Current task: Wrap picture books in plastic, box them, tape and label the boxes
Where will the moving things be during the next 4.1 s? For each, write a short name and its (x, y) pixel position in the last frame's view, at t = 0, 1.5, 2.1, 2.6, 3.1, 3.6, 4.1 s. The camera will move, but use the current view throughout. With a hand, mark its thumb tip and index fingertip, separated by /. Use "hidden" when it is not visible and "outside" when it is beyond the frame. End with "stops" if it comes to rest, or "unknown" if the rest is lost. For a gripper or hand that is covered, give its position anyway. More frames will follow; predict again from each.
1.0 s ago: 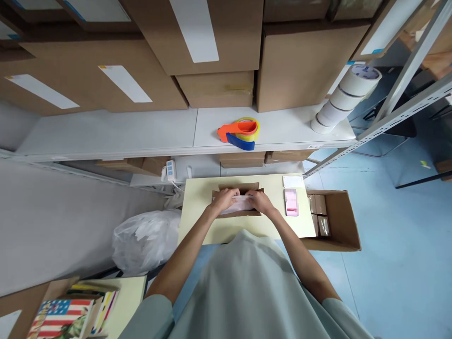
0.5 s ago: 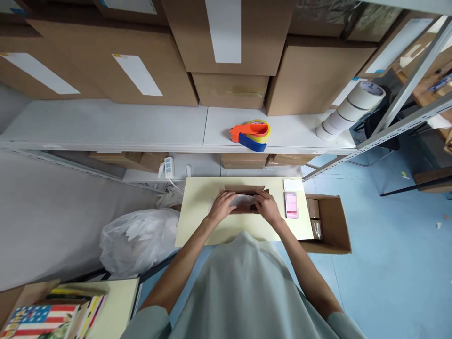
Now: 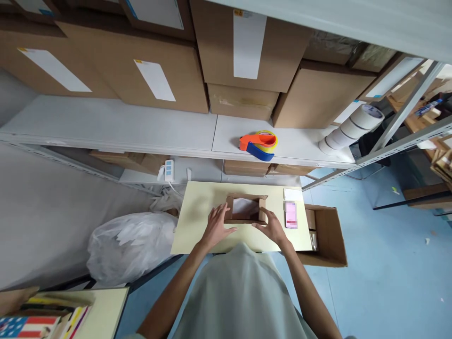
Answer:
orange and blue tape dispenser: (259, 145) (259, 145) (259, 145) (257, 146) (256, 206) (252, 219) (251, 225)
left hand: (235, 226)/(227, 203) (233, 213)/(235, 210) (244, 187)/(246, 182) (234, 174)/(236, 169) (228, 209)/(229, 200) (230, 218)/(235, 212) (230, 221)/(233, 222)
right hand: (253, 222)/(258, 208) (269, 214)/(265, 212) (265, 164)/(267, 154) (253, 156)/(258, 147) (253, 217)/(261, 204) (250, 232)/(255, 215) (251, 239)/(255, 222)

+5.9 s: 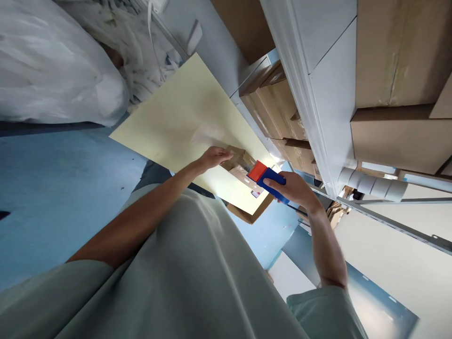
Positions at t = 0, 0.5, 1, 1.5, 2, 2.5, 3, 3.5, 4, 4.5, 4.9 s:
small cardboard box: (241, 166) (236, 164) (242, 167) (243, 171) (244, 171) (242, 171) (246, 175) (247, 176) (247, 178) (234, 166) (220, 167)
orange and blue tape dispenser: (268, 180) (263, 177) (262, 181) (269, 188) (260, 184) (259, 185) (277, 198) (265, 193) (270, 186) (252, 194) (236, 196)
left hand: (235, 156)/(229, 159) (230, 163)/(225, 149) (240, 169)/(247, 163) (233, 174)/(241, 162) (238, 171)/(235, 154) (236, 159)/(231, 153) (235, 158)/(229, 158) (236, 158)/(230, 158) (238, 160)/(234, 160) (202, 163)/(210, 155) (188, 165)/(195, 155)
right hand: (261, 180)/(275, 190) (256, 176)/(271, 187) (255, 180)/(270, 189) (260, 185)/(270, 192) (253, 183)/(256, 181) (255, 185)/(257, 183) (272, 198)/(275, 199) (259, 191)/(258, 190) (272, 184)/(265, 186) (246, 187)/(238, 192) (239, 194)/(231, 197)

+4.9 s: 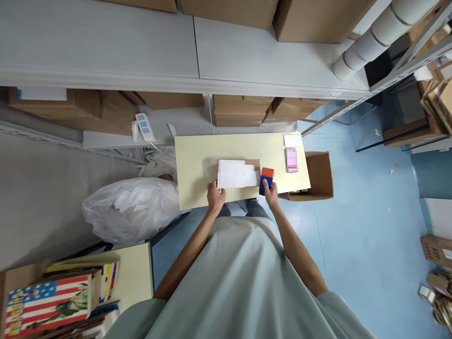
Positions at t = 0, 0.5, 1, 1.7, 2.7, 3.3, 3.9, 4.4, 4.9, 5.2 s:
small cardboard box: (239, 173) (189, 173) (241, 157) (248, 155) (247, 156) (245, 162) (239, 159) (240, 161) (242, 156) (234, 159)
orange and blue tape dispenser: (266, 181) (219, 173) (270, 161) (276, 174) (277, 170) (269, 178) (258, 180) (277, 160) (266, 161) (249, 175)
left hand: (221, 189)/(220, 181) (182, 189)/(158, 182) (238, 169)/(218, 161) (263, 158)/(259, 146) (263, 161)/(261, 149) (259, 168)/(257, 158) (253, 166)/(254, 159) (250, 167)/(254, 160) (250, 157)/(245, 147) (244, 154)/(238, 145)
right hand: (265, 178)/(267, 185) (216, 175)/(222, 174) (269, 160)/(269, 163) (273, 181)/(276, 173) (272, 176)/(276, 170) (266, 184)/(267, 179) (261, 183)/(255, 182) (279, 164)/(275, 162) (269, 164)/(264, 163) (253, 178)/(247, 179)

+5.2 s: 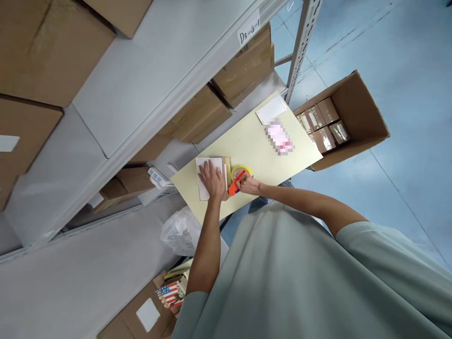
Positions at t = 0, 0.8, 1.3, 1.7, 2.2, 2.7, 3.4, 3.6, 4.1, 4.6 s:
small cardboard box: (213, 178) (215, 181) (215, 182) (213, 183) (214, 183) (212, 183) (212, 184) (209, 188) (201, 205) (201, 205)
orange and blue tape dispenser: (239, 180) (254, 158) (252, 162) (247, 182) (261, 156) (243, 158) (240, 160) (238, 162) (137, 92) (138, 90)
left hand: (217, 168)/(210, 160) (229, 174)/(225, 166) (223, 169)/(215, 161) (231, 177)/(233, 170) (234, 180)/(233, 172) (237, 182)/(233, 172) (235, 184)/(235, 171) (236, 183)/(232, 171) (136, 136)/(96, 115) (181, 147)/(161, 126)
right hand: (243, 183)/(240, 184) (259, 163)/(255, 160) (257, 167)/(254, 166) (250, 186)/(248, 186) (265, 161)/(263, 160) (245, 164)/(243, 163) (236, 169)/(235, 167) (233, 171)/(236, 167) (113, 112)/(136, 97) (126, 108)/(121, 81)

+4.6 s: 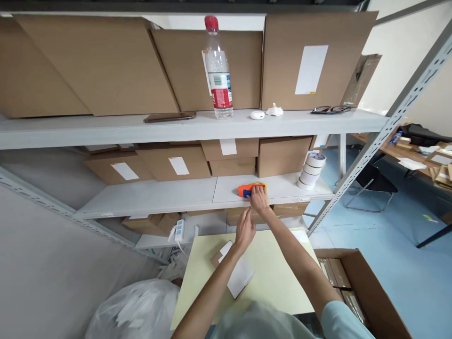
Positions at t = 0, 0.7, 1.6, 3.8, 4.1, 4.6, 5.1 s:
small cardboard box: (234, 269) (244, 271) (272, 264) (267, 249) stops
white shipping label: (299, 236) (299, 236) (299, 236) (296, 235) (297, 234) (296, 231) (281, 231)
left hand: (251, 221)/(252, 207) (238, 252)/(231, 247) (253, 263)/(252, 272) (292, 246)/(288, 234) (292, 238)/(289, 233) (294, 231)/(292, 231) (277, 225)/(277, 229)
right hand: (248, 195)/(253, 187) (264, 268)/(258, 279) (290, 263)/(293, 267) (304, 240)/(303, 239) (307, 236)/(306, 237) (305, 228)/(302, 233) (288, 226)/(290, 234)

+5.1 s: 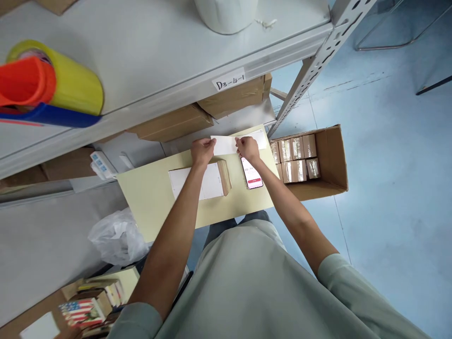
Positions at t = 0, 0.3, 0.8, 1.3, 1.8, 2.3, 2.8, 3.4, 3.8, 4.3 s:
white shipping label: (224, 145) (224, 145) (223, 147) (188, 170) (214, 231) (239, 269) (245, 273) (246, 279) (208, 285) outside
left hand: (215, 138)/(215, 145) (217, 140)/(217, 147) (215, 142)/(216, 147) (186, 167)/(188, 171) (203, 223)/(211, 223) (220, 254)/(224, 248) (223, 255)/(225, 253) (225, 260)/(226, 259) (211, 271)/(215, 265) (144, 300)/(157, 292)
right hand: (233, 136)/(236, 148) (235, 135)/(237, 146) (236, 135)/(238, 146) (238, 136)/(238, 146) (231, 188)/(235, 199) (260, 235)/(261, 225) (265, 236)/(264, 225) (264, 240)/(265, 229) (230, 244)/(237, 232) (133, 316)/(145, 300)

